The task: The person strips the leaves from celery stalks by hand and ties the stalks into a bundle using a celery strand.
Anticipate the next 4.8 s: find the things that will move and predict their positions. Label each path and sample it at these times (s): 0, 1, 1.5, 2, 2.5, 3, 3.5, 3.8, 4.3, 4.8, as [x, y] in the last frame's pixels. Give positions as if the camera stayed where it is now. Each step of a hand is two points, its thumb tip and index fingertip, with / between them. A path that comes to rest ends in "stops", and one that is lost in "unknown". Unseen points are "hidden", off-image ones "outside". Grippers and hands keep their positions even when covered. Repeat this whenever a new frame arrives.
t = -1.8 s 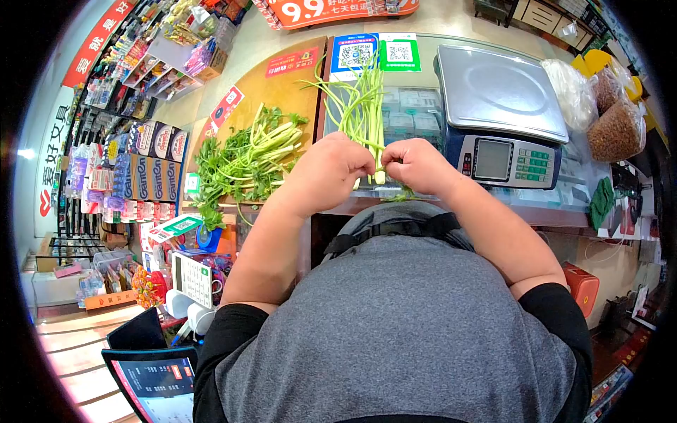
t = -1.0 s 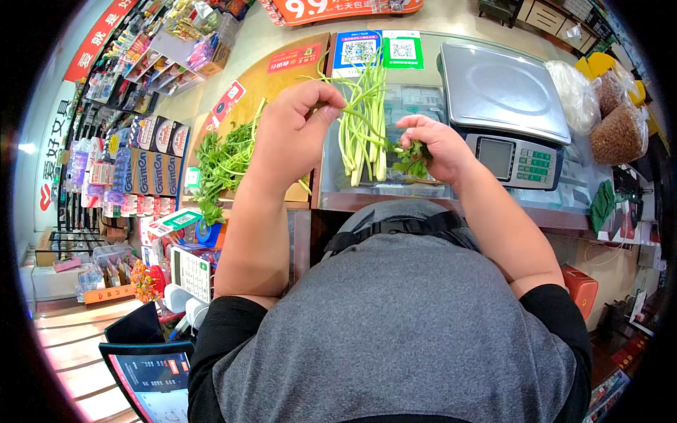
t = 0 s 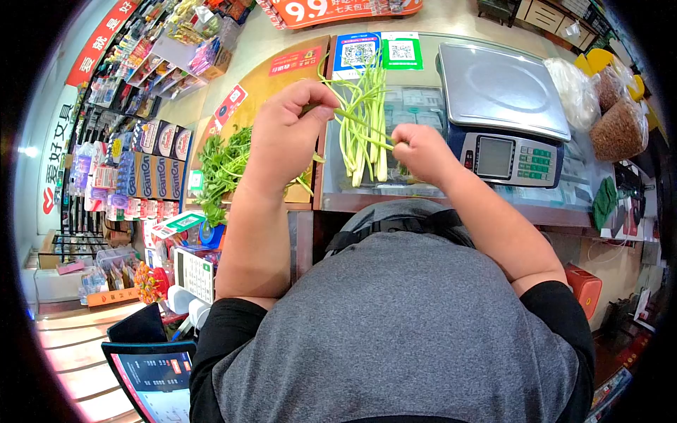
celery stalk: [338, 111] [302, 105] [304, 90] [338, 78] [331, 63] [367, 52] [376, 69] [377, 74] [368, 75] [362, 121]
handful of celery leaves: [406, 169] [394, 179] [396, 175] [425, 170] [524, 175] [597, 255] [585, 271] [574, 264] hidden hidden
left hand: [330, 111]/[333, 106] [280, 80]/[283, 73] [286, 83]/[288, 77] [314, 75]/[320, 67] [314, 57]/[317, 52] [359, 41]/[356, 39] [367, 48]/[375, 48] [370, 51]/[377, 52] [367, 66]/[358, 51] [368, 140]/[363, 120]
right hand: [398, 146]/[398, 150] [362, 158]/[357, 164] [380, 136]/[377, 143] [436, 128]/[435, 135] [551, 150]/[551, 157] [613, 250]/[611, 248] [596, 268]/[594, 266] [597, 263]/[592, 264] [589, 270]/[580, 267] [578, 267]/[571, 267]

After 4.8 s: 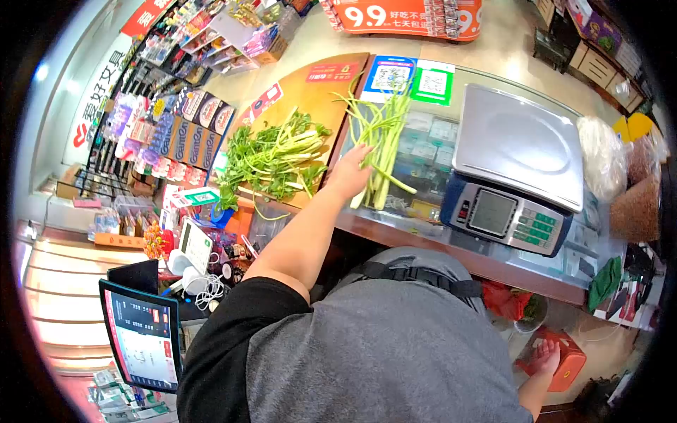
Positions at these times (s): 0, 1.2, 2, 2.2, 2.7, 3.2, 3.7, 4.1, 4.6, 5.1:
celery stalk: hidden [254, 92] [323, 151] [330, 142] [241, 118] [311, 91] [349, 114] [352, 116] [365, 125] [297, 98]
left hand: [368, 167]/[369, 148] [253, 97]/[256, 92] [316, 157]/[319, 151] [318, 151]/[323, 147] [217, 94]/[237, 90] [300, 81]/[323, 73] [335, 111]/[355, 115] [338, 123]/[358, 129] [351, 136]/[367, 142] [295, 92]/[315, 95]
right hand: [557, 343]/[550, 341] [563, 266]/[558, 264] [387, 156]/[393, 157] [433, 141]/[425, 148] [375, 173]/[374, 169] [366, 175]/[370, 173] [372, 187]/[373, 185] [377, 195]/[375, 189] [394, 185]/[387, 191] [407, 187]/[398, 181]

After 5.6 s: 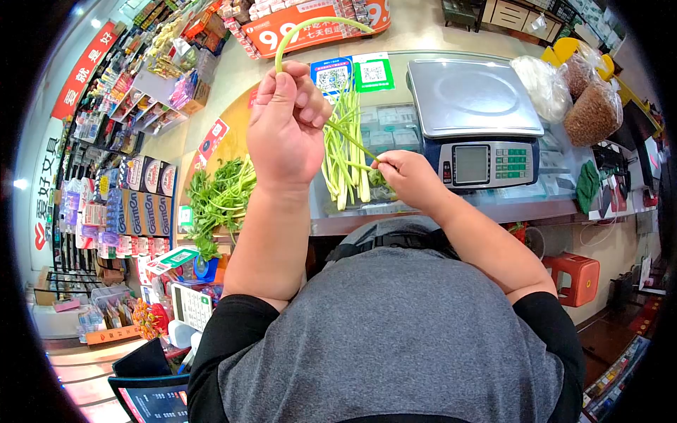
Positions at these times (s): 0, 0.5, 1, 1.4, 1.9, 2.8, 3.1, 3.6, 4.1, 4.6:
celery stalk: [286, 82] [285, 59] [334, 152] hidden hidden hidden hidden hidden hidden hidden
handful of celery leaves: [414, 169] [418, 169] [441, 189] [441, 179] [437, 182] [432, 189] [431, 195] [438, 202] [400, 198] hidden
branched celery stalk: hidden hidden hidden hidden [242, 172] [170, 133] [183, 133] [151, 154] [219, 113] [359, 138]
left hand: [281, 74]/[302, 70] [293, 68]/[306, 62] [322, 146]/[337, 140] [265, 151]/[259, 142] [256, 156]/[246, 160] [130, 115]/[141, 106] [116, 118]/[123, 108] [98, 140]/[104, 129] [149, 101]/[161, 85] [327, 87]/[310, 78]
right hand: [382, 167]/[378, 167] [428, 150]/[426, 154] [454, 167]/[452, 170] [450, 155]/[447, 159] [436, 148]/[437, 161] [428, 153]/[432, 170] [422, 160]/[423, 175] [431, 166]/[431, 180] [371, 163]/[363, 173] [377, 132]/[376, 131]

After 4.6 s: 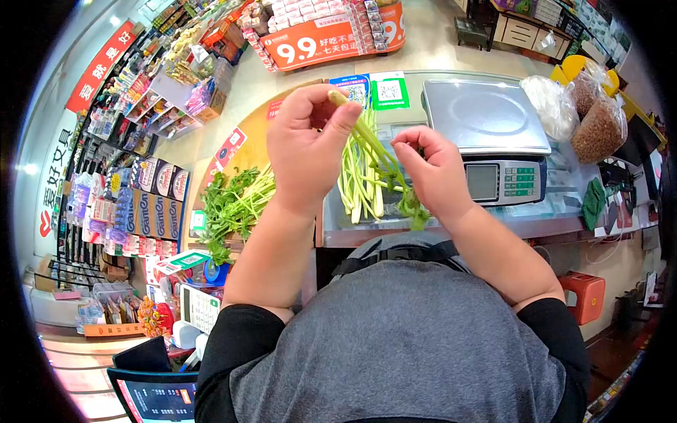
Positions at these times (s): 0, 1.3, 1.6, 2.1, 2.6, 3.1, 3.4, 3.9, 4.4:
handful of celery leaves: hidden [417, 187] [403, 193] [396, 190] [408, 209] hidden hidden hidden hidden
branched celery stalk: [381, 153] [375, 137] [376, 132] [373, 164] [360, 165] [376, 172] [379, 178] [387, 181] [390, 188]
left hand: [355, 105]/[340, 96] [326, 91]/[323, 92] [333, 106]/[328, 102] [318, 171]/[338, 172] [359, 158]/[371, 160] [382, 175]/[381, 185] [386, 174]/[386, 184] [391, 184]/[385, 184] [396, 195]/[388, 193]
right hand: [396, 149]/[395, 147] [417, 159]/[415, 163] [395, 163]/[378, 169] [369, 142]/[362, 148] [385, 176]/[381, 172] [397, 178]/[391, 160] [402, 179]/[402, 176] [403, 192]/[408, 192] [404, 199]/[409, 198]

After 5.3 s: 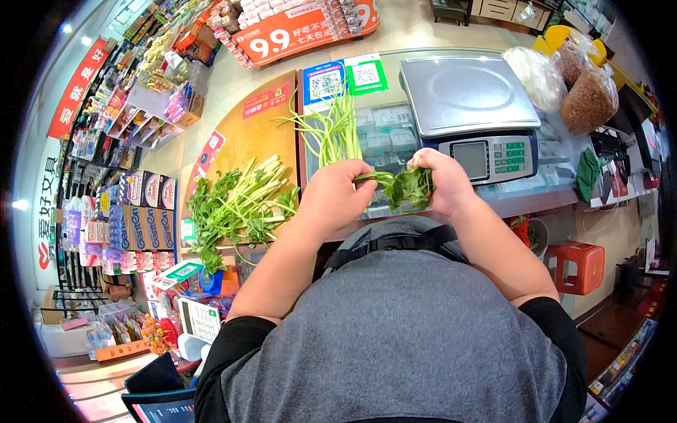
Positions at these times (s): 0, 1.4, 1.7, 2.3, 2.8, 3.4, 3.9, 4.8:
handful of celery leaves: [416, 187] hidden [420, 177] [417, 180] [416, 182] [395, 198] [411, 177] [383, 200]
branched celery stalk: [365, 178] [377, 179] [373, 188] [367, 179] [365, 190] [348, 167] [343, 163] [335, 157]
left hand: [372, 185]/[367, 177] [377, 194]/[374, 192] [368, 185]/[365, 184] [367, 184]/[364, 185] [360, 182]/[356, 180] [345, 170]/[345, 167] [341, 164]/[342, 164] [334, 155]/[339, 155]
right hand: [417, 160]/[415, 163] [391, 183]/[393, 181] [415, 152]/[412, 160] [377, 184]/[380, 182] [412, 153]/[412, 159] [380, 178]/[375, 175] [410, 156]/[408, 157] [371, 174]/[368, 171]

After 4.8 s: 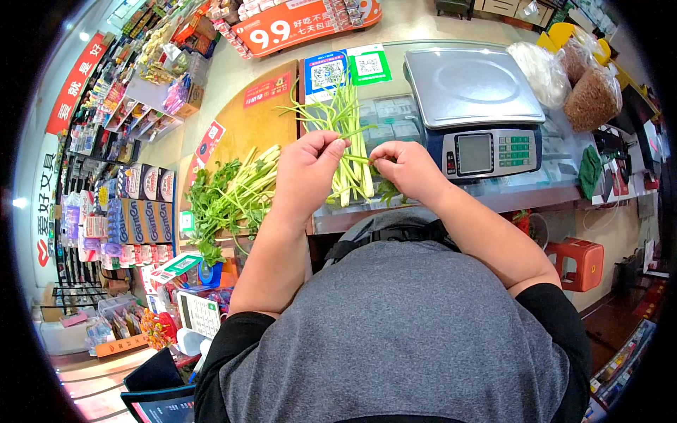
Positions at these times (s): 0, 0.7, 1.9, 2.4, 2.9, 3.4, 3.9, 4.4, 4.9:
handful of celery leaves: [389, 190] [443, 169] [584, 245] [575, 238] hidden hidden hidden hidden hidden
branched celery stalk: [341, 146] [311, 141] hidden hidden hidden hidden hidden hidden hidden
bunch of leafy celery: hidden hidden hidden hidden hidden [244, 184] [244, 184] [246, 185] [165, 176]
left hand: [341, 144]/[345, 144] [311, 114]/[320, 109] [331, 169]/[318, 158] [323, 203]/[307, 194] [277, 207]/[274, 206] [256, 204]/[255, 205] [255, 165]/[253, 157] [259, 183]/[261, 174] [136, 158]/[135, 149]
right hand: [377, 164]/[373, 161] [447, 143]/[446, 145] [592, 248]/[589, 242] [593, 237]/[588, 235] [589, 240]/[581, 238] [594, 247]/[586, 248] [601, 256]/[593, 251] [590, 244]/[583, 240] [581, 196]/[574, 193]

